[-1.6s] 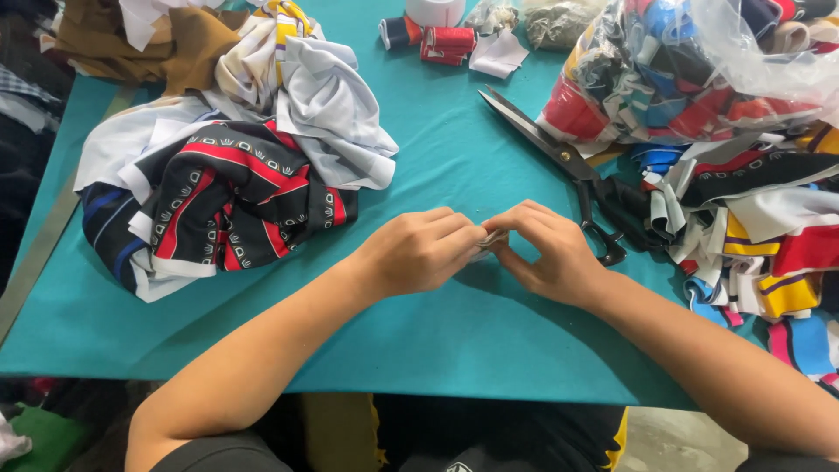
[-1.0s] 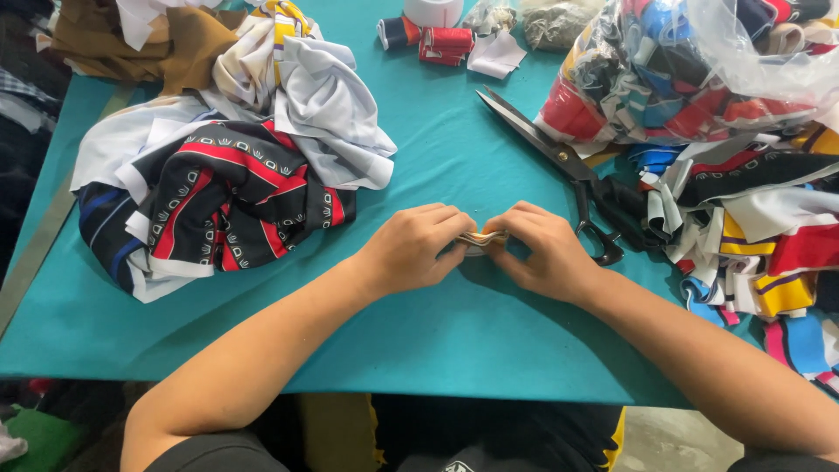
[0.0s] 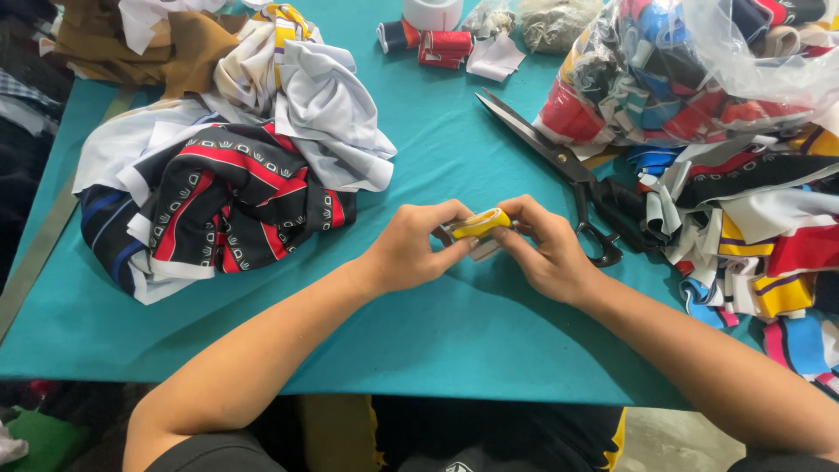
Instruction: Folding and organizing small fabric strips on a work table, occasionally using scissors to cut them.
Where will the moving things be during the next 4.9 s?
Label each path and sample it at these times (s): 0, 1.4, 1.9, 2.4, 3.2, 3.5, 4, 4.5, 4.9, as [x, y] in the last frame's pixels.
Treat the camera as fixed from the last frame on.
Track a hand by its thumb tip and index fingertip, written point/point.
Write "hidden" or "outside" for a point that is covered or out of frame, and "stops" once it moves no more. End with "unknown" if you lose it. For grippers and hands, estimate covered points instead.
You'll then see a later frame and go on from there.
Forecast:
yellow, teal and white fabric strip: [480, 226] [491, 244] [489, 232] [483, 233] [481, 245] [484, 234] stops
left hand: [476, 241]/[474, 231] [472, 237]/[495, 223] [470, 232]/[490, 218] [473, 236]/[487, 206] [475, 244]/[483, 227] [481, 246]/[476, 236] [475, 242]/[475, 230] [472, 233]/[474, 227] [464, 228]/[473, 224]
right hand: [492, 229]/[485, 221] [487, 244]/[486, 237] [488, 237]/[483, 218] [493, 231]/[486, 226] [486, 253]/[480, 225] [477, 242]/[482, 235] [493, 244]/[477, 227] [495, 238]/[478, 225] [504, 236]/[479, 227]

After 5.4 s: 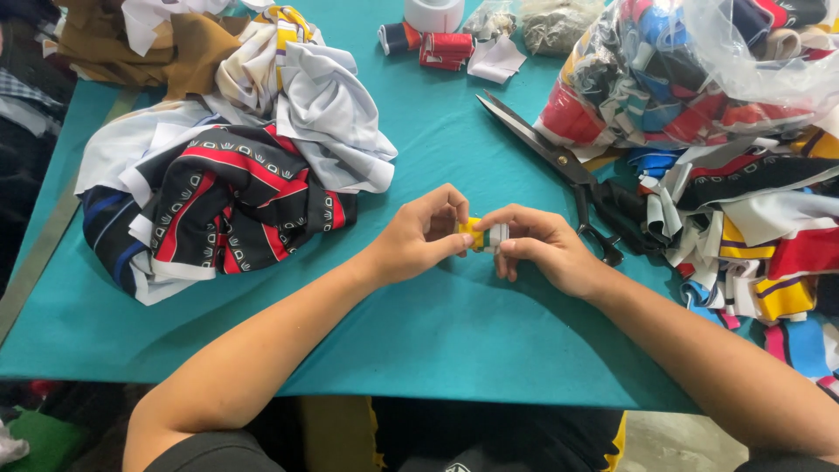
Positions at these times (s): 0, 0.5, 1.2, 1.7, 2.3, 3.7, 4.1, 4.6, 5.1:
yellow, teal and white fabric strip: [482, 235] [486, 229] [488, 235] [487, 234] [506, 224] [799, 22] stops
black and red patterned fabric strip: [742, 170] [742, 170] [742, 170] [742, 170] [742, 170] [742, 170] [742, 170] [722, 176] [701, 168]
left hand: [475, 241]/[471, 225] [475, 235]/[483, 219] [471, 237]/[479, 227] [470, 235]/[480, 226] [490, 225]/[503, 212] [593, 209]/[616, 192] [597, 205]/[614, 193] stops
right hand: [501, 243]/[476, 226] [487, 242]/[482, 224] [486, 244]/[486, 232] [482, 245]/[483, 231] [507, 230]/[501, 213] [746, 134]/[753, 137] [649, 228]/[659, 195] [797, 181]/[760, 160] [728, 168]/[751, 156]

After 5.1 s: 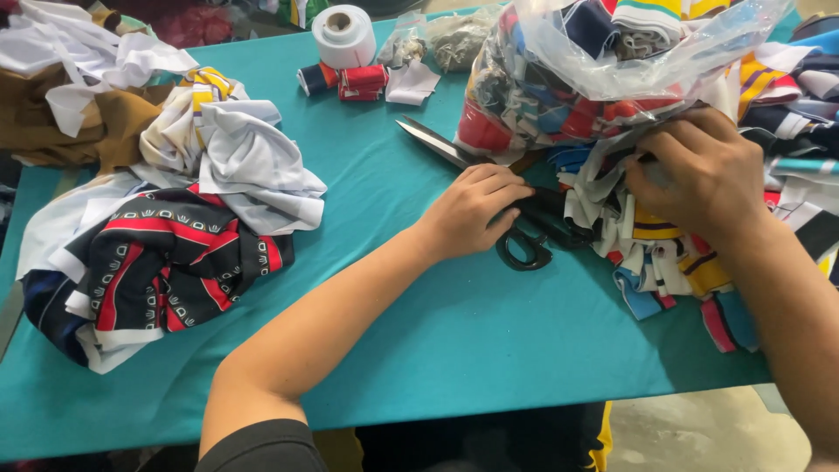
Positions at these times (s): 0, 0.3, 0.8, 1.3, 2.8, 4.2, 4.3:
black and red patterned fabric strip: [619, 155] [615, 154] [606, 173] [597, 195] [468, 241] [443, 228] [446, 228]
left hand: [517, 210]/[530, 194] [518, 210]/[533, 194] [600, 209]/[602, 157] [574, 201]/[587, 190] [438, 254]/[437, 248] [432, 244]/[417, 255] [435, 250]/[413, 256]
right hand: [628, 155]/[645, 141] [620, 164]/[619, 149] [622, 171]/[630, 161] [614, 198]/[622, 165] [471, 250]/[455, 222] [444, 212]/[439, 218] [447, 209]/[438, 209]

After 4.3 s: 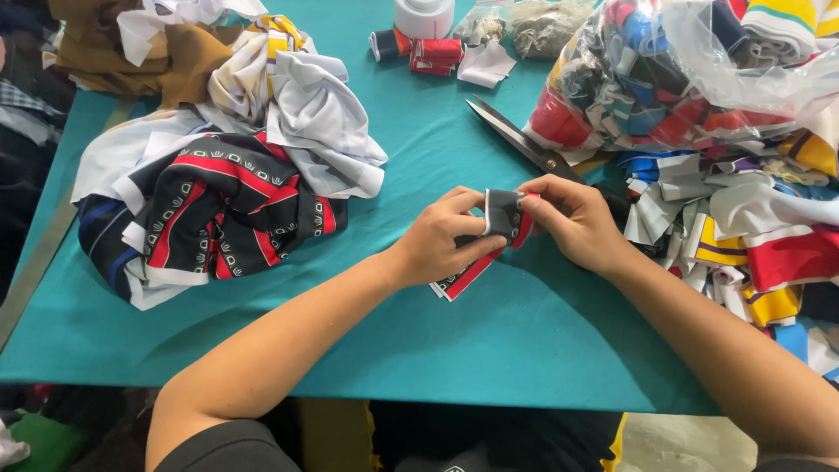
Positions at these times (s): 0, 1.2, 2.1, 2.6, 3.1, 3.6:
black and red patterned fabric strip: [503, 220] [499, 216] [498, 226] [508, 230] [525, 217] [521, 232]
left hand: [503, 240]/[477, 243] [467, 184]/[465, 202] [450, 185]/[465, 177] [510, 239]/[515, 192] [507, 257]/[498, 249] [506, 229]/[508, 229]
right hand: [521, 200]/[510, 199] [552, 182]/[532, 173] [532, 242]/[511, 188] [523, 242]/[509, 193] [538, 228]/[528, 167] [526, 247]/[507, 186]

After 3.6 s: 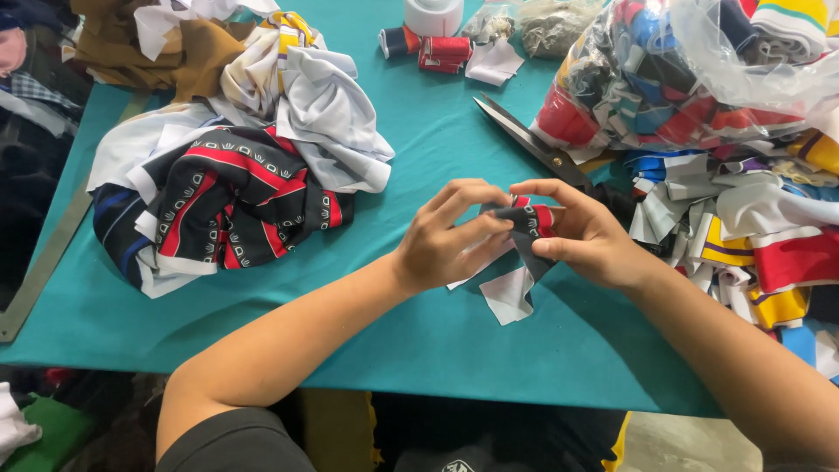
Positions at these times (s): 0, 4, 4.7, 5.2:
black and red patterned fabric strip: [524, 229] [546, 245] [532, 239] [513, 256]
left hand: [510, 226]/[511, 226] [581, 207]/[595, 201] [525, 207]/[538, 208] [523, 219]/[537, 209]

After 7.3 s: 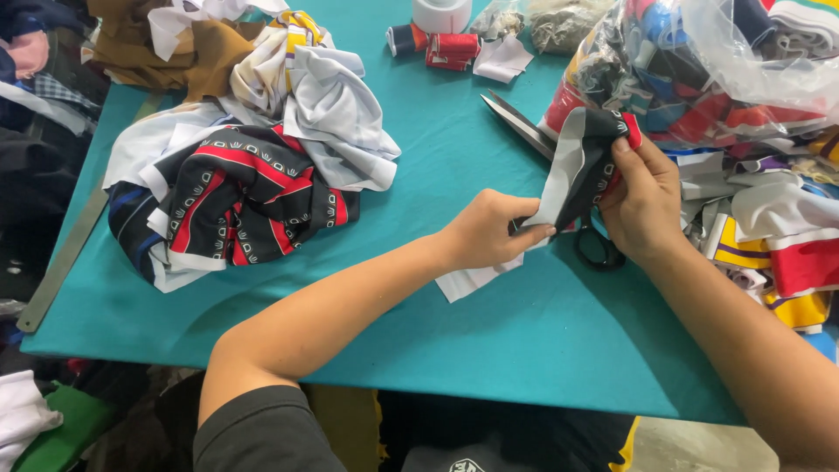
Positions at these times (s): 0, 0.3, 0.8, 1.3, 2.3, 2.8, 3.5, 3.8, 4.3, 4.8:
black and red patterned fabric strip: [583, 164] [581, 168] [577, 210] [572, 181] [537, 181] [516, 170] [511, 167] [508, 164] [517, 197] [484, 214]
left hand: [547, 227]/[526, 228] [526, 184]/[542, 155] [523, 223]/[557, 229] [541, 203]/[546, 134] [530, 175]/[526, 156] [537, 168]/[525, 174] [493, 161]/[509, 127] [477, 133]/[482, 94] [479, 167]/[484, 159] [427, 187]/[396, 186]
right hand: [621, 140]/[602, 134] [626, 146]/[605, 153] [600, 155]/[582, 121] [577, 183]/[588, 123] [563, 227]/[561, 141] [535, 210]/[550, 142] [536, 207]/[530, 221] [543, 206]/[535, 210] [541, 218]/[529, 213] [531, 224]/[514, 230]

